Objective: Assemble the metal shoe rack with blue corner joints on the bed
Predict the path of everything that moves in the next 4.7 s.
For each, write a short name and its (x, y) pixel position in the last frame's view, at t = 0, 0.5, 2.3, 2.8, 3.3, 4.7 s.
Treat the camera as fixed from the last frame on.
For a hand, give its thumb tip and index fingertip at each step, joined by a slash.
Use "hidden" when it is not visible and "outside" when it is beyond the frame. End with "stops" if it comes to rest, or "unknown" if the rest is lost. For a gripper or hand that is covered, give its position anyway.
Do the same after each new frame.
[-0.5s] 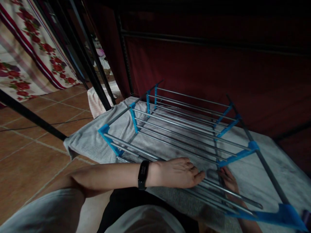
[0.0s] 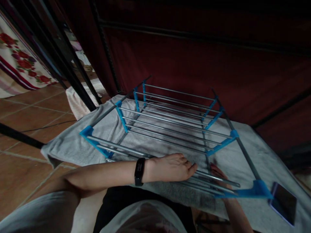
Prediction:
metal shoe rack with blue joints: (170, 136) (170, 127) (165, 131) (173, 139) (174, 143) (169, 131)
left hand: (187, 169)/(196, 167) (191, 171)/(198, 170) (163, 191)/(177, 189) (164, 183)/(173, 181) (153, 187)/(161, 180) (109, 155)/(112, 153)

